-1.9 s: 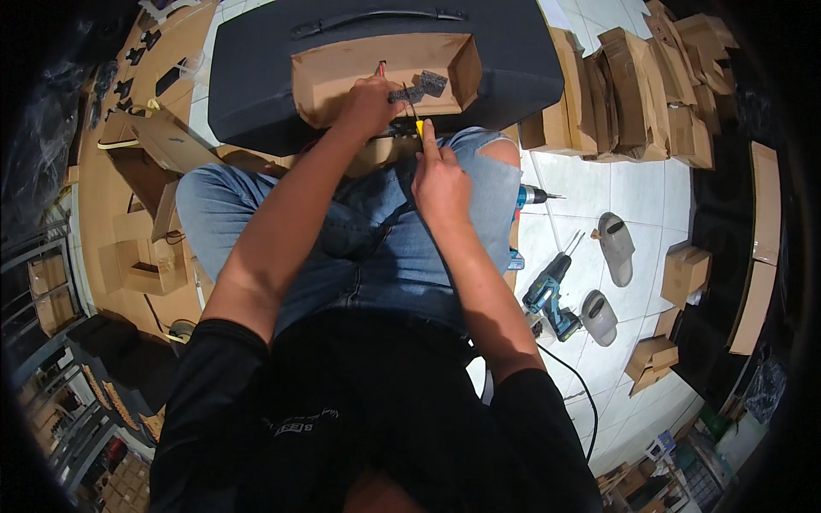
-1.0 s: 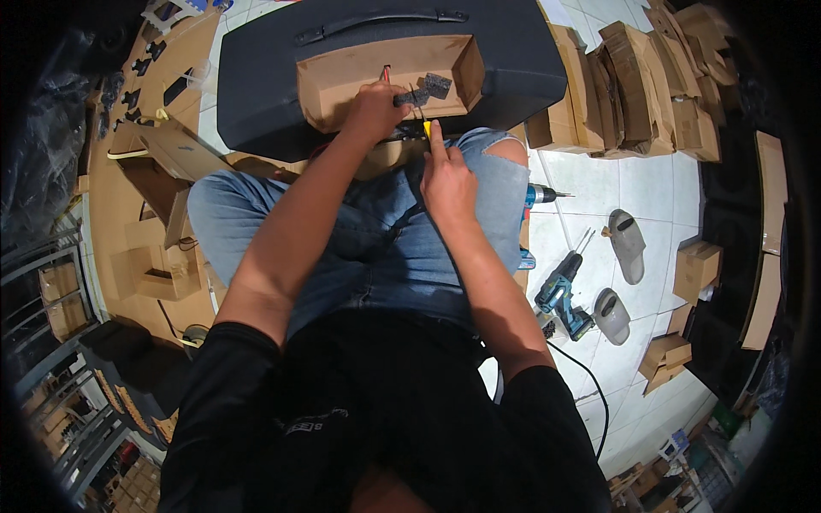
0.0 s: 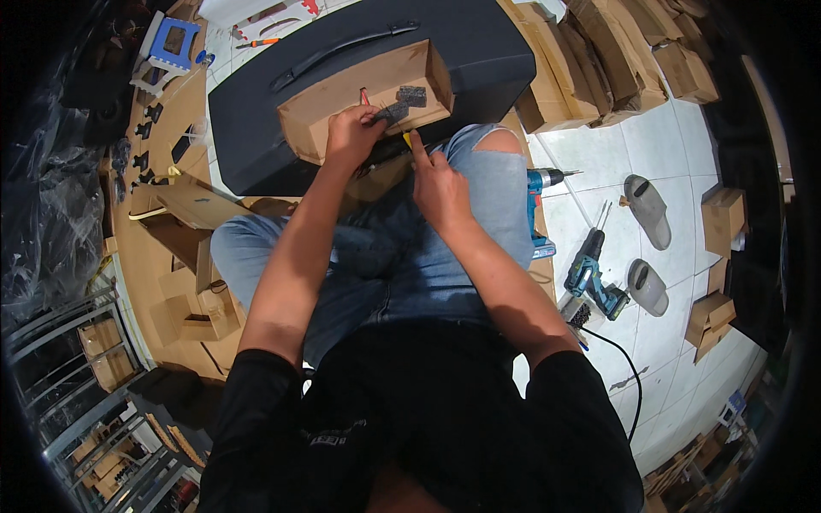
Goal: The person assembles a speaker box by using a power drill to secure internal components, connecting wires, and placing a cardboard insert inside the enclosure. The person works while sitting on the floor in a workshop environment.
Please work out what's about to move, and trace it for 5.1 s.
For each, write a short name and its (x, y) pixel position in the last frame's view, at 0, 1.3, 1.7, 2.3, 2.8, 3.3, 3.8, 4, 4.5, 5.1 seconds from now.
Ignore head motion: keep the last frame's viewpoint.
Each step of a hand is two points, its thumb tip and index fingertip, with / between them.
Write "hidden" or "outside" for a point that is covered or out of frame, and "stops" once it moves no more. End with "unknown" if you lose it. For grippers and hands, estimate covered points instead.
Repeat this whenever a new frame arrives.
left hand: (385, 124)/(378, 112) (382, 120)/(373, 114) (381, 121)/(374, 116) (392, 118)/(385, 107) (393, 118)/(386, 107) (381, 108)/(371, 101) (386, 128)/(376, 117) stops
right hand: (418, 167)/(416, 133) (421, 172)/(414, 132) (419, 166)/(416, 127) (425, 169)/(418, 129) (430, 165)/(421, 127) (434, 175)/(428, 138) (422, 167)/(424, 132) (417, 167)/(415, 132) (421, 171)/(412, 134) (425, 174)/(414, 137)

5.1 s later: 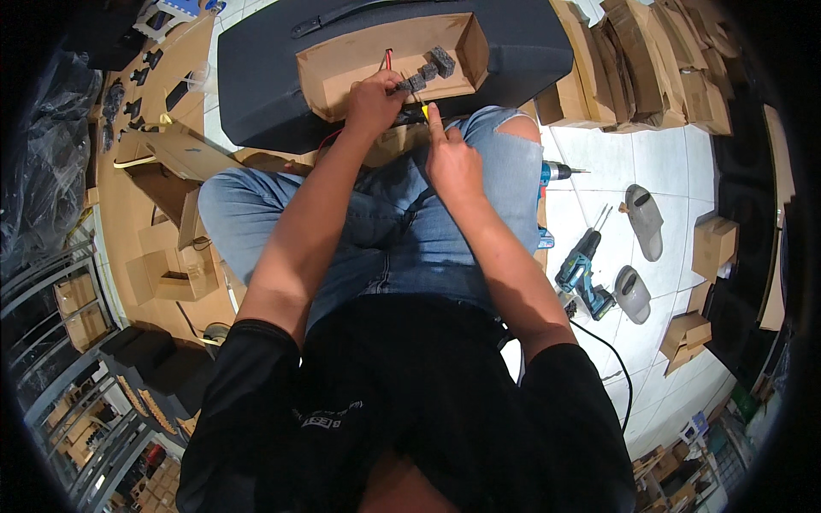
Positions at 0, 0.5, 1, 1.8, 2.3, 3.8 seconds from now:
yellow utility knife: (426, 112) (426, 115) (435, 128) (484, 145) (496, 146) (478, 152)
gray foam strip: (409, 85) (410, 82) (384, 75) (449, 64) (172, 176) hidden
gray foam offcuts: (440, 62) (440, 62) (440, 62) (454, 59) (160, 179) hidden
left hand: (406, 93)/(397, 80) (407, 90)/(395, 78) (391, 75)/(380, 66) (458, 76)/(436, 61) (185, 168)/(176, 176) (201, 241)/(219, 242)
right hand: (440, 147)/(435, 108) (439, 149)/(436, 110) (440, 157)/(444, 120) (479, 152)/(477, 154) (502, 145)/(496, 157) (481, 150)/(482, 168)

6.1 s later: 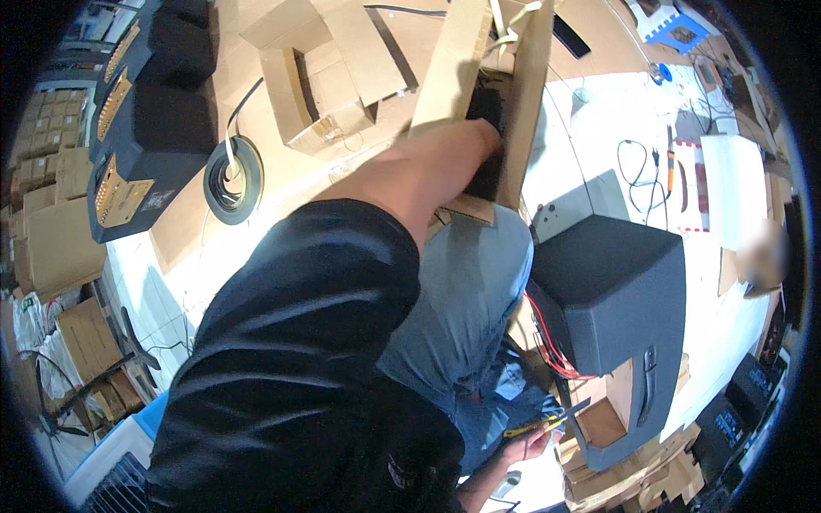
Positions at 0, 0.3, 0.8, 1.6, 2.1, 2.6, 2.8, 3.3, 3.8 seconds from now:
yellow utility knife: (541, 425) (537, 428) (520, 431) (528, 471) (495, 465) (504, 445) stops
teal and black cordless drill: (465, 472) (465, 472) (465, 472) (465, 472) (465, 472) (451, 466) (458, 447) (464, 454) outside
small gray foam piece: hidden hidden (504, 273) (522, 379) hidden hidden hidden (584, 368) (595, 361)
left hand: (471, 157)/(472, 151) (476, 130)/(478, 123) (479, 265)/(490, 246) (509, 376)/(518, 364) (496, 359)/(497, 351) (486, 355)/(488, 349) (486, 359)/(487, 352) (576, 369)/(575, 354) (531, 400)/(538, 385)
right hand: (548, 422)/(542, 420) (544, 430)/(534, 429) (507, 434)/(524, 429) (513, 471)/(531, 465) (486, 458)/(493, 458) (486, 450)/(484, 456) (473, 455)/(462, 458) (474, 462)/(458, 456) outside/(514, 504)

